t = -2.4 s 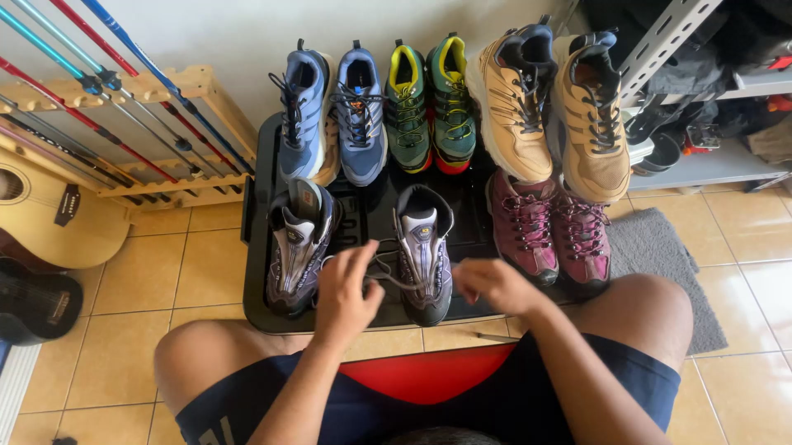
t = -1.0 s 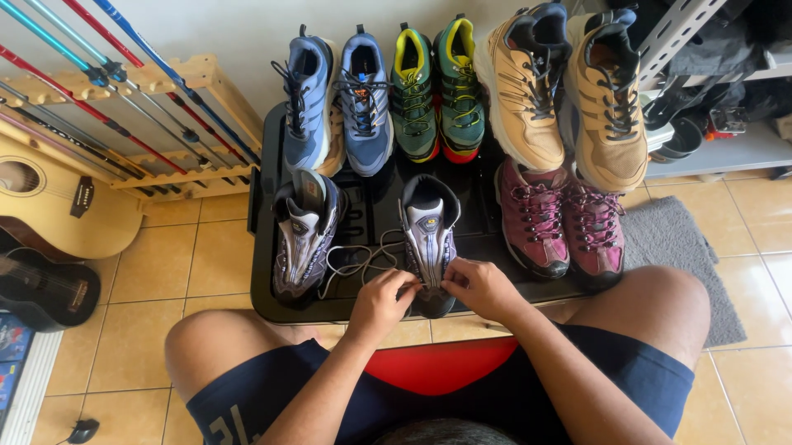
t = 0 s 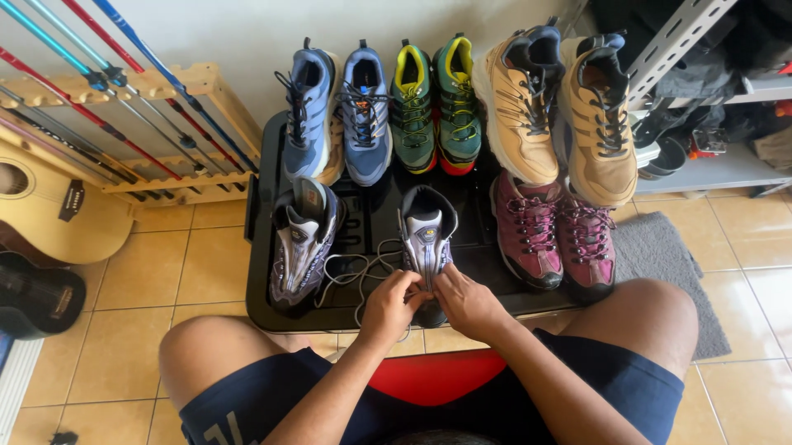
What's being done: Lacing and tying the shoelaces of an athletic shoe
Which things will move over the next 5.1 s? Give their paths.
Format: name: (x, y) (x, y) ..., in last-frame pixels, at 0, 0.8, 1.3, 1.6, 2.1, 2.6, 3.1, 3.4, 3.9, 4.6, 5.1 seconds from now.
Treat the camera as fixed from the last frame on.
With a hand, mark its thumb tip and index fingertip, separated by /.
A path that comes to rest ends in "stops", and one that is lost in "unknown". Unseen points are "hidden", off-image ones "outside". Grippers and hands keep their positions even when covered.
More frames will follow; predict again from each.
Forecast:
light gray shoelace: (369, 272) (386, 274) (393, 293) (407, 292) (396, 281) (403, 290) (405, 284) (399, 284) (392, 289) (397, 281) (425, 288)
left hand: (433, 296)/(424, 284) (428, 298)/(421, 292) (327, 304)/(322, 309) (357, 272)/(366, 257) (427, 302)/(440, 298) (415, 267)/(419, 263) (428, 274)/(426, 271) (423, 282)/(427, 279) (431, 304)/(428, 294) (429, 279)/(428, 275) (429, 281)/(428, 277)
right hand: (435, 292)/(439, 290) (525, 219)/(528, 222) (494, 238)/(492, 231) (474, 253)/(467, 237) (421, 267)/(433, 279) (418, 297)/(435, 305) (432, 279)/(429, 245) (428, 292)/(435, 271) (424, 315)/(429, 280) (435, 289)/(431, 285) (433, 282)/(430, 271)

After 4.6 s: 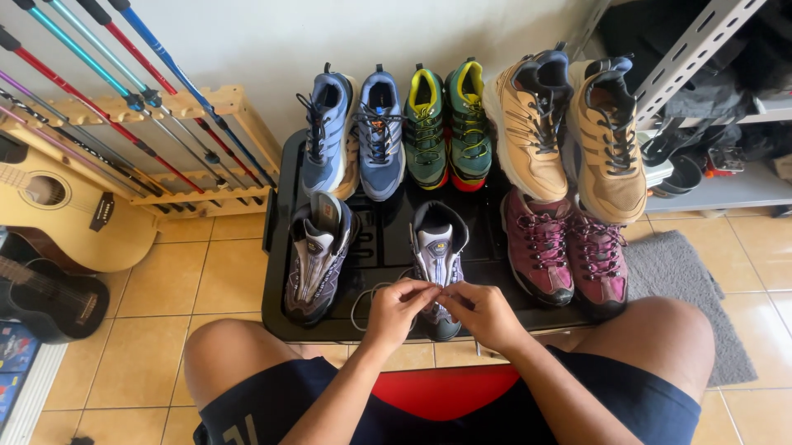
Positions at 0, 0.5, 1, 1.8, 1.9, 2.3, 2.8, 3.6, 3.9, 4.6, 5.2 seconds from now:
light gray shoelace: (408, 292) (436, 300) (438, 301) (430, 301) (433, 299) (465, 294) (451, 273) (499, 222) (476, 221) (447, 253) (437, 284)
left hand: (440, 290)/(438, 287) (439, 293)/(439, 289) (447, 300)/(449, 297) (452, 300)/(453, 301) (455, 298)/(460, 303) (463, 299)/(467, 315) (458, 264)/(462, 272) (464, 267)/(473, 275) (464, 259)/(474, 266) (445, 254)/(454, 243) (368, 274)/(377, 283)
right hand: (445, 301)/(441, 297) (443, 293)/(441, 283) (446, 287)/(446, 290) (447, 291)/(445, 289) (450, 288)/(448, 285) (578, 200)/(576, 205) (454, 263)/(465, 272) (618, 98)/(608, 118) (522, 171)/(524, 130) (443, 288)/(439, 274) (560, 237)/(543, 235)

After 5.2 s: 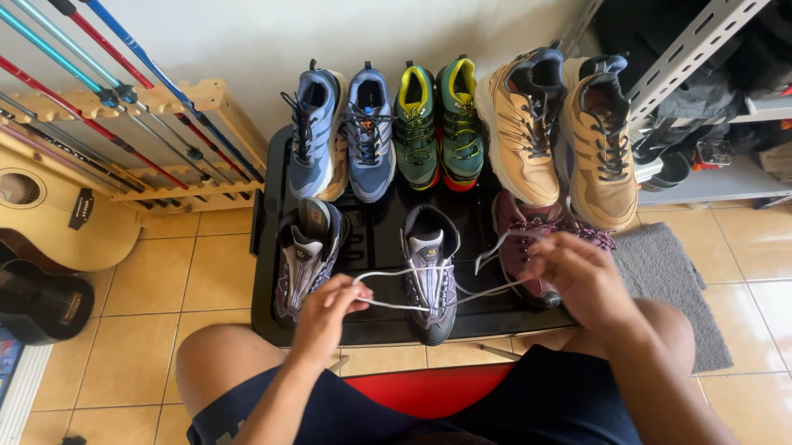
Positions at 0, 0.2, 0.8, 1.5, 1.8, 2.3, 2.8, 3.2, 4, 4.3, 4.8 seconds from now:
light gray shoelace: (427, 297) (430, 297) (434, 306) (428, 309) (432, 308) (432, 310) (439, 314) (437, 314) (430, 309) stops
left hand: (357, 286)/(367, 295) (312, 286)/(325, 292) (402, 304)/(407, 291) (376, 306)/(373, 304) (385, 309)/(385, 309) (409, 303)/(414, 285) (437, 321)/(438, 317) (433, 321)/(436, 317) (432, 320)/(435, 311) stops
right hand: (550, 250)/(533, 247) (589, 228)/(575, 230) (492, 314)/(499, 309) (482, 264)/(482, 251) (472, 275)/(476, 279) (460, 306)/(454, 305) (463, 308)/(462, 305) (453, 318)/(457, 318) (447, 314)/(458, 325) (444, 310)/(456, 321) (444, 311)/(454, 311)

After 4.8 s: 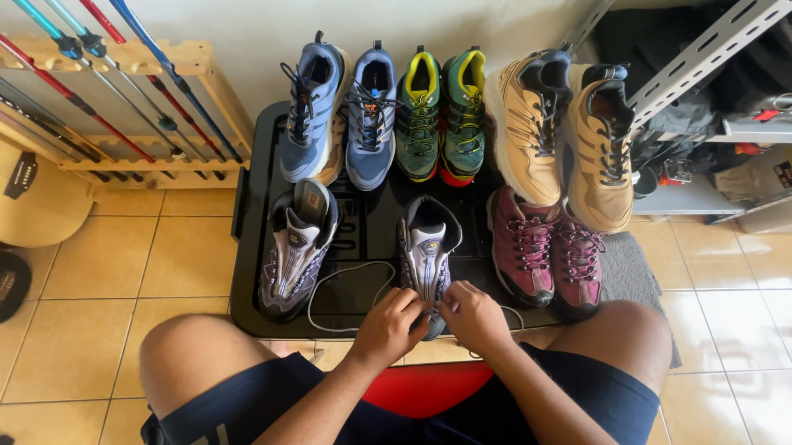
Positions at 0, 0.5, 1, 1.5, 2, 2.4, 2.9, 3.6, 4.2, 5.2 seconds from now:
light gray shoelace: (427, 305) (427, 303) (435, 305) (448, 300) (441, 307) (445, 297) (436, 308) (441, 307) (435, 305) (415, 308)
left hand: (428, 315)/(430, 305) (428, 314)/(429, 311) (428, 315)/(426, 312) (427, 314)/(429, 312) (428, 316)/(434, 305) (429, 316)/(434, 307) (428, 317)/(433, 309) (429, 316)/(430, 310) (422, 317)/(430, 307) (376, 302)/(385, 302)
right hand: (440, 306)/(450, 306) (436, 294)/(448, 300) (434, 293)/(448, 299) (557, 213)/(564, 194) (450, 291)/(452, 290) (537, 211)/(539, 212) (451, 302)/(448, 297) (466, 296)/(454, 291) (451, 300)/(448, 290) (439, 316)/(435, 301)

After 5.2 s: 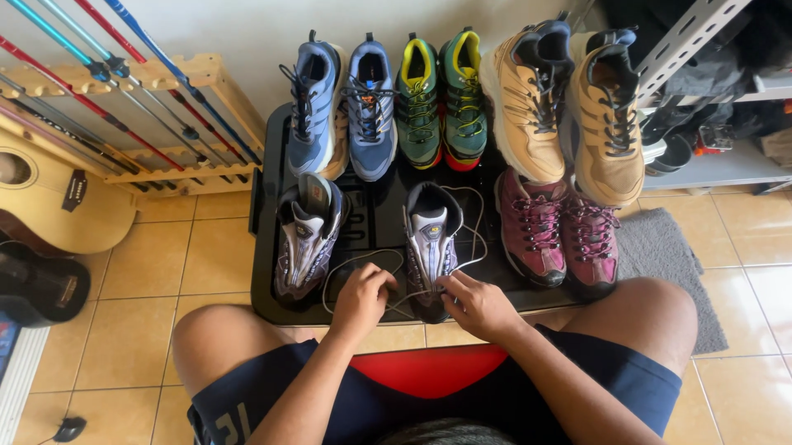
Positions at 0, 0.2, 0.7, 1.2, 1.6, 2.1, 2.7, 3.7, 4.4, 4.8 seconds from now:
light gray shoelace: (421, 292) (416, 291) (414, 288) (421, 284) (412, 285) (408, 287) (409, 286) (411, 284) (401, 275) (402, 281)
left hand: (384, 288)/(392, 287) (389, 305)/(397, 300) (399, 288)/(403, 282) (424, 292)/(414, 291) (408, 292)/(401, 292) (406, 295)/(399, 297) (404, 289)/(396, 291) (408, 284)/(399, 284) (338, 226)/(337, 213) (387, 262)/(386, 264)
right hand: (443, 298)/(439, 284) (436, 302)/(427, 285) (436, 305)/(427, 293) (435, 304)/(427, 289) (428, 312)/(415, 292) (424, 313)/(412, 289) (424, 314)/(413, 290) (423, 315)/(414, 291) (425, 311)/(414, 291) (411, 327)/(411, 292)

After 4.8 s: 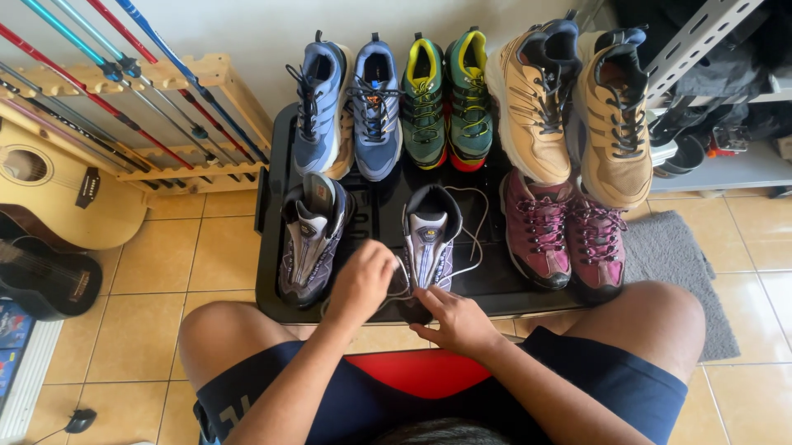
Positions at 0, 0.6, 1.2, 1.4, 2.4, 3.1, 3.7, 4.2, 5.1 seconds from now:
light gray shoelace: (406, 282) (415, 280) (413, 274) (415, 278) (416, 282) (427, 271) (431, 266) (428, 268) (427, 279)
left hand: (391, 262)/(390, 265) (414, 282)/(413, 277) (344, 255)/(340, 232) (393, 274)/(395, 246) (401, 276)/(394, 278) (418, 285)/(427, 275) (426, 282)/(437, 270) (432, 276)/(431, 265) (349, 292)/(344, 280)
right hand: (414, 328)/(414, 293) (429, 329)/(425, 295) (428, 328)/(424, 292) (429, 328)/(424, 292) (430, 321)/(432, 288) (459, 264)/(464, 277) (424, 297)/(426, 286) (427, 286)/(424, 279) (518, 264)/(519, 268)

